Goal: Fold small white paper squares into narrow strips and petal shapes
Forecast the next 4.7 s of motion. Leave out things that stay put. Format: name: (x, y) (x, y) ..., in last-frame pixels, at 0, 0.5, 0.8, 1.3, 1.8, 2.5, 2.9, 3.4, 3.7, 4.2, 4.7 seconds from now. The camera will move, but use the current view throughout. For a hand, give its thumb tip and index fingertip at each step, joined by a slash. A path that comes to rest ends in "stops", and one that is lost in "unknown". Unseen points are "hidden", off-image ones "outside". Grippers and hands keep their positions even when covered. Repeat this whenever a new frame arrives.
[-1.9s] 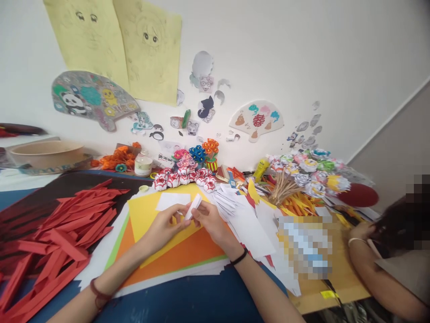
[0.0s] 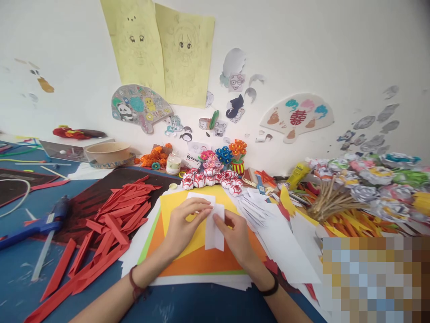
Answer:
left hand: (208, 211)/(211, 211) (208, 209)/(210, 214) (210, 210)/(212, 214) (212, 213)/(209, 213) (211, 214)/(208, 215) (209, 212)/(209, 216) (207, 208)/(206, 218) (207, 212)/(205, 219) (209, 212)/(208, 217) (210, 215)/(207, 219) (210, 214)/(206, 221)
right hand: (214, 214)/(214, 223) (216, 215)/(215, 224) (216, 214)/(220, 226) (215, 214)/(224, 228) (213, 218)/(225, 229) (214, 219)/(225, 230) (213, 219)/(220, 229) (211, 223)/(227, 231) stops

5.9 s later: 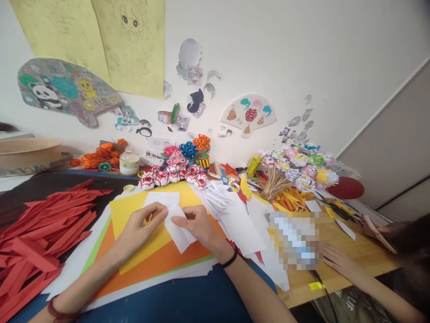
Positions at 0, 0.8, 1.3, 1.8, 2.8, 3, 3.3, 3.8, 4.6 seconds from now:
small white folded paper: (179, 228) (180, 226) (181, 225) (177, 224) (177, 203) (171, 201) (175, 202) (171, 205) (181, 201)
left hand: (168, 210)/(165, 219) (171, 213)/(163, 227) (171, 215)/(164, 228) (168, 212)/(162, 223) (171, 216)/(166, 222) (172, 217)/(162, 227) (169, 224)/(167, 214) (162, 220)/(170, 224) (168, 211)/(166, 216)

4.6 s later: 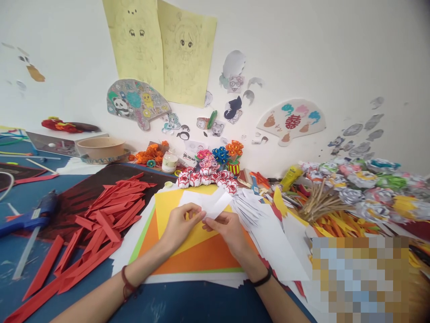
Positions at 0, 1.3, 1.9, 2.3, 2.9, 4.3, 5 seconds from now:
small white folded paper: (217, 204) (220, 205) (222, 204) (221, 207) (205, 227) (211, 225) (210, 230)
left hand: (205, 211)/(202, 216) (206, 211)/(203, 226) (210, 217)/(206, 229) (210, 219)/(204, 230) (201, 210)/(201, 214) (206, 214)/(202, 214) (207, 216)/(200, 218)
right hand: (206, 219)/(203, 217) (211, 217)/(209, 222) (212, 216)/(212, 222) (213, 211)/(211, 213) (205, 221)/(201, 222) (207, 217)/(217, 228) (206, 219)/(214, 231)

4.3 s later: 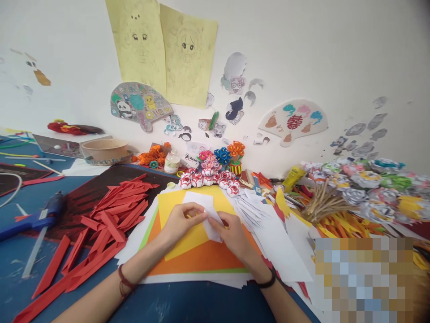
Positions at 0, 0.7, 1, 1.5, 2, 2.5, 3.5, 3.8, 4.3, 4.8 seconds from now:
small white folded paper: (213, 225) (213, 230) (215, 228) (215, 226) (215, 226) (215, 228) (215, 220) (217, 205) (212, 203) (217, 208)
left hand: (208, 214)/(205, 214) (209, 216)/(203, 218) (208, 217)/(206, 220) (207, 213)/(205, 217) (208, 213)/(205, 219) (207, 212)/(203, 224) (208, 212)/(203, 216) (208, 208)/(204, 215) (214, 217)/(201, 220) (203, 220)/(211, 219)
right hand: (210, 217)/(220, 229) (208, 219)/(217, 231) (211, 220)/(221, 230) (209, 220)/(216, 230) (209, 220)/(219, 230) (210, 221)/(214, 230) (214, 217)/(215, 219) (211, 214)/(211, 214) (214, 213)/(213, 221) (215, 218)/(216, 227)

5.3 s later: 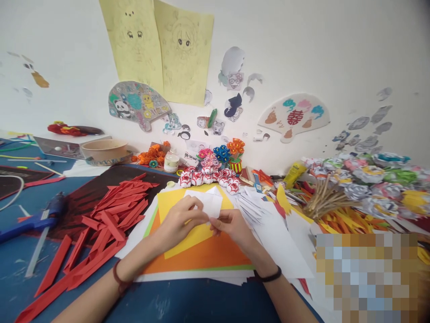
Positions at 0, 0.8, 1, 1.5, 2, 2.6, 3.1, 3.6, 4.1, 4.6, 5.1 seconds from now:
left hand: (204, 218)/(210, 219) (207, 211)/(205, 217) (207, 210)/(205, 218) (205, 209)/(202, 222) (209, 212)/(206, 220) (207, 211)/(204, 220) (207, 212)/(204, 222) (207, 212)/(204, 225) (207, 214)/(202, 227) (208, 215)/(201, 228) (211, 216)/(208, 230)

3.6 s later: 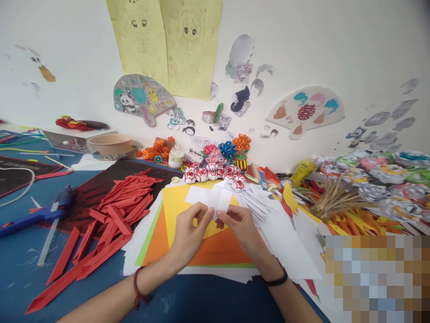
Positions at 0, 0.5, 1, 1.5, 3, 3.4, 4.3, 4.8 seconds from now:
left hand: (212, 210)/(209, 222) (212, 211)/(207, 224) (214, 212)/(206, 225) (217, 214)/(213, 227) (222, 219)/(214, 232) (223, 218)/(215, 232) (221, 217)/(219, 230) (218, 215)/(216, 227)
right hand: (218, 212)/(215, 217) (218, 212)/(215, 220) (218, 211)/(216, 224) (217, 214)/(215, 222) (221, 214)/(222, 222) (221, 218)/(219, 224) (218, 224)/(215, 230) (221, 220)/(215, 229)

